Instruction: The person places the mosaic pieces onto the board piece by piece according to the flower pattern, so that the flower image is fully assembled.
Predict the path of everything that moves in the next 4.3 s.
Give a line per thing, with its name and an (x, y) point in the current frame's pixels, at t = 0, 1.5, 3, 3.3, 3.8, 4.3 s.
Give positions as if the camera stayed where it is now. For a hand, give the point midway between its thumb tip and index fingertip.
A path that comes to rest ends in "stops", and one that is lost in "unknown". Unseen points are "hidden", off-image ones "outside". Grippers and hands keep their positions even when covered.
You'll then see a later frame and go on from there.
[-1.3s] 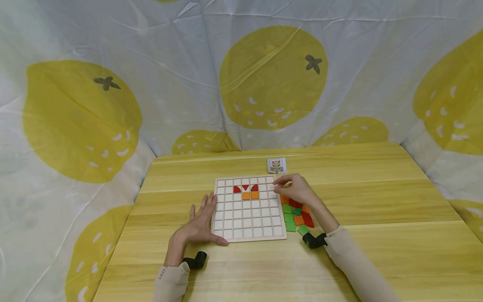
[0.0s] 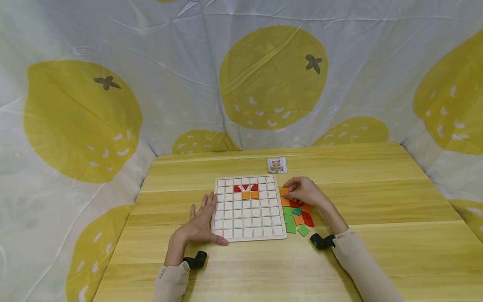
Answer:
orange square tile: (285, 191) (242, 195) (237, 197) stops
right hand: (280, 192) (237, 197) (234, 197) (235, 195) (271, 188) (286, 196)

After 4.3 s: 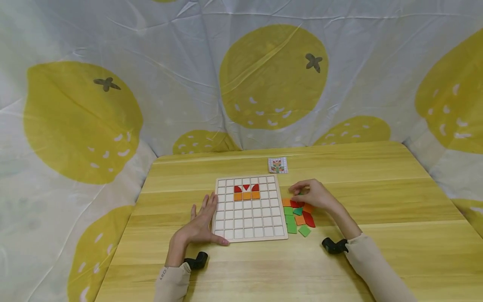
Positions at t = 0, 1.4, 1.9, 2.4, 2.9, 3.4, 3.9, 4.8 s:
teal quarter-circle tile: hidden (297, 195) (296, 193) (297, 194) (293, 193) (273, 196) (256, 202) (255, 204)
right hand: (287, 196) (292, 196) (293, 193) (294, 192) (292, 192) (271, 195) (253, 200) (251, 203)

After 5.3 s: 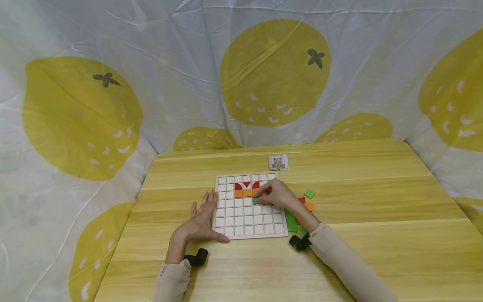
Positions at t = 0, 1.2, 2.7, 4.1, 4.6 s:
orange square tile: (287, 201) (287, 201) (287, 197) (251, 200) (250, 200)
right hand: (251, 201) (283, 193) (282, 198) (245, 202) (244, 203)

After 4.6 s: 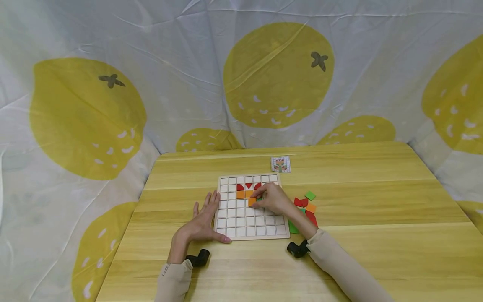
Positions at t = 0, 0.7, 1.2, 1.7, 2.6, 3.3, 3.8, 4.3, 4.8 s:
teal quarter-circle tile: (303, 211) (303, 211) (303, 211) (303, 211) (303, 211) (299, 209) (298, 202) stops
red quarter-circle tile: (297, 201) (297, 201) (297, 201) (297, 201) (297, 201) (295, 198) (293, 196) stops
right hand: (246, 204) (245, 203) (249, 201) (285, 192) (300, 198) (295, 209) (294, 204) stops

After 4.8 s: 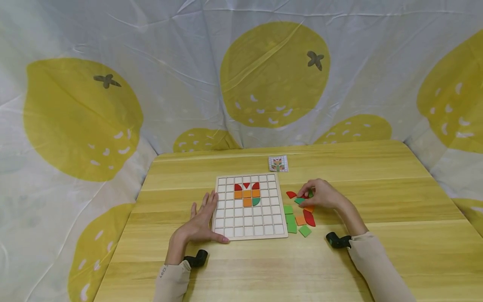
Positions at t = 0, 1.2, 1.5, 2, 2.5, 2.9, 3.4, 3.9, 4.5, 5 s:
teal quarter-circle tile: (299, 200) (295, 201) (293, 197) (291, 198) (280, 197) (252, 200) (239, 203) stops
right hand: (294, 203) (291, 201) (290, 199) (288, 197) (278, 196) (249, 199) (237, 201) (235, 203) (233, 204) (245, 197)

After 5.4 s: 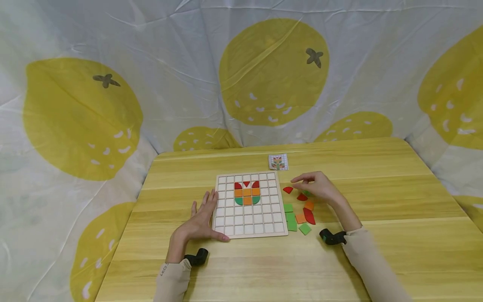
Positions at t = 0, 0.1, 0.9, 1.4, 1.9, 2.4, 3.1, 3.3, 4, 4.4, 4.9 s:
light green square tile: (308, 191) (308, 191) (307, 191) (299, 188) (264, 200) (250, 208) stops
right hand: (288, 186) (292, 185) (304, 193) (296, 191) (261, 202) (246, 211) (245, 210) (245, 210) (263, 194) (284, 193) (285, 204)

